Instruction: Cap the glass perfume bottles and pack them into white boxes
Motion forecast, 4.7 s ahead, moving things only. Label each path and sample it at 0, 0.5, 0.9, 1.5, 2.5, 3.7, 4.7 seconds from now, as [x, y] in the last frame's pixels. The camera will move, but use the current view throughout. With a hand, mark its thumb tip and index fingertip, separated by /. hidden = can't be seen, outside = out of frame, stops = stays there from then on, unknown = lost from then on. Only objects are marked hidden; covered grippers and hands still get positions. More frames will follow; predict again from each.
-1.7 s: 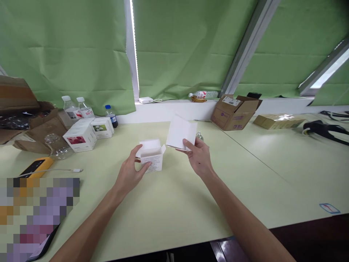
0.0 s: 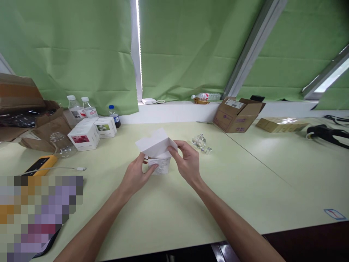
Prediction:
white cardboard insert: [156, 145] [153, 145] [152, 145] [153, 143] [155, 143] [158, 151] [159, 153]
left hand: [156, 165]/[152, 156] [152, 161]/[152, 157] [150, 159]/[152, 153] [147, 157]/[149, 150] [148, 158]/[148, 147] [151, 160]/[150, 150] [152, 161]/[151, 149]
right hand: [172, 148]/[170, 145] [170, 149]/[168, 144] [173, 149]/[167, 144] [173, 150]/[167, 144] [169, 154]/[166, 146] stops

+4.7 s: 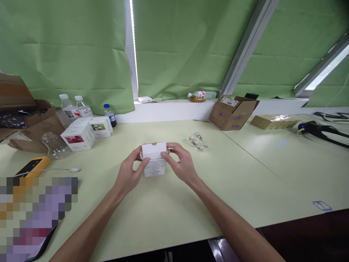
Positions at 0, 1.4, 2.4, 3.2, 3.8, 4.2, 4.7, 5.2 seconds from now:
white perfume box: [155, 167] [155, 165] [154, 165] [155, 160] [145, 159] [139, 156] [126, 149] [125, 152]
white cardboard insert: [154, 151] [154, 156] [154, 159] [155, 157] hidden hidden hidden hidden
left hand: [147, 160]/[146, 148] [150, 164]/[148, 155] [147, 163]/[148, 150] [148, 164]/[148, 149] [140, 155]/[129, 145] [139, 159]/[130, 146] [135, 163]/[135, 154] [148, 164]/[148, 158]
right hand: [165, 153]/[162, 148] [166, 156]/[162, 154] [163, 163]/[159, 149] [163, 165]/[160, 148] [169, 155]/[165, 146] [170, 155]/[167, 151] [200, 141]/[204, 136] [193, 142]/[194, 138]

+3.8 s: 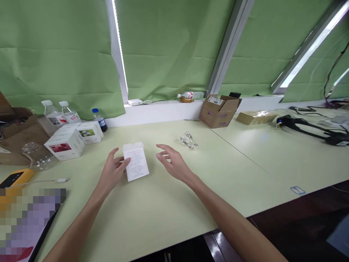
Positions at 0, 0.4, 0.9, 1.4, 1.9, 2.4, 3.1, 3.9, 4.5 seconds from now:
white perfume box: [136, 162] [130, 159] [117, 153] [115, 157] stops
round glass perfume bottle: [187, 139] [187, 139] [187, 139] [180, 140] [155, 153] [147, 159] stops
small spray nozzle: [191, 147] [191, 147] [191, 147] [191, 147] [191, 147] [191, 147] [176, 152] [158, 158] [157, 161]
left hand: [130, 158]/[119, 149] [130, 162]/[120, 150] [127, 167]/[127, 158] [139, 167]/[139, 161] [143, 168]/[142, 160] stops
right hand: [159, 156]/[156, 147] [161, 156]/[158, 152] [190, 140]/[193, 134] [183, 141]/[184, 137] [161, 154]/[157, 148] [153, 162]/[148, 153] [193, 145]/[192, 145] [160, 160]/[156, 159] [165, 154]/[162, 150]

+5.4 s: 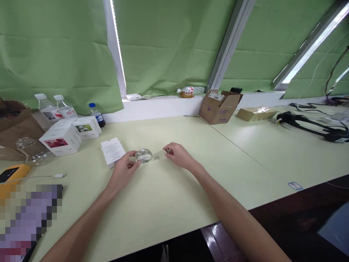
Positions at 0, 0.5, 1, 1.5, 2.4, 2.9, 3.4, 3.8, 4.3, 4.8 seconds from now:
small spray nozzle: [156, 157] [156, 157] [156, 157] [156, 157] [150, 151] [147, 152] stops
left hand: [141, 162]/[138, 154] [141, 162]/[139, 155] [140, 161]/[138, 155] [140, 161]/[140, 155] [145, 164]/[145, 158] stops
right hand: [168, 154]/[164, 152] [162, 156]/[158, 151] [158, 160]/[155, 159] [158, 159]/[156, 160] [153, 151]/[150, 148] [150, 153]/[145, 150] [150, 153]/[145, 151] [150, 154]/[145, 153] [149, 153]/[145, 155] [148, 152]/[146, 157]

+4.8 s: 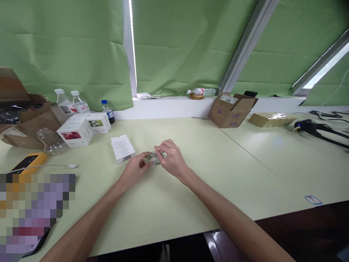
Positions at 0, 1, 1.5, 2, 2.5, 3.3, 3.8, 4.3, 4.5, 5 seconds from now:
clear perfume cap: hidden hidden hidden hidden hidden hidden [173, 154] [172, 149] [169, 145] [165, 145]
right hand: [157, 150]/[155, 156] [157, 151]/[153, 149] [158, 150]/[154, 148] [158, 149]/[154, 148] [156, 150]/[157, 153] [173, 139]/[165, 146] [173, 158]/[172, 150] [173, 152]/[169, 148] [169, 148]/[167, 141] [165, 149]/[165, 143]

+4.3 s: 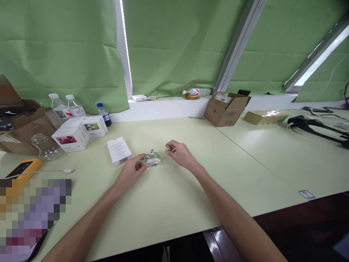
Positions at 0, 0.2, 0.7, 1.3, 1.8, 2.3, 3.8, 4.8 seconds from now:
white perfume box: [119, 151] [119, 151] [119, 151] [119, 151] [119, 151] [119, 151] [119, 151] [138, 154]
clear perfume cap: [168, 149] [165, 146] [160, 146] [154, 151] [153, 151] [153, 153] [151, 152] [154, 149]
left hand: [148, 164]/[148, 158] [148, 164]/[148, 157] [148, 164]/[148, 157] [148, 163]/[149, 158] [148, 164]/[150, 159] [148, 164]/[150, 159] [134, 154]/[134, 149] [135, 159]/[135, 154]
right hand: [169, 152]/[166, 149] [165, 149]/[162, 142] [160, 149]/[160, 143] [154, 155]/[151, 148] [154, 155]/[151, 149] [155, 156]/[151, 152] [152, 161]/[151, 152] [155, 159]/[154, 151]

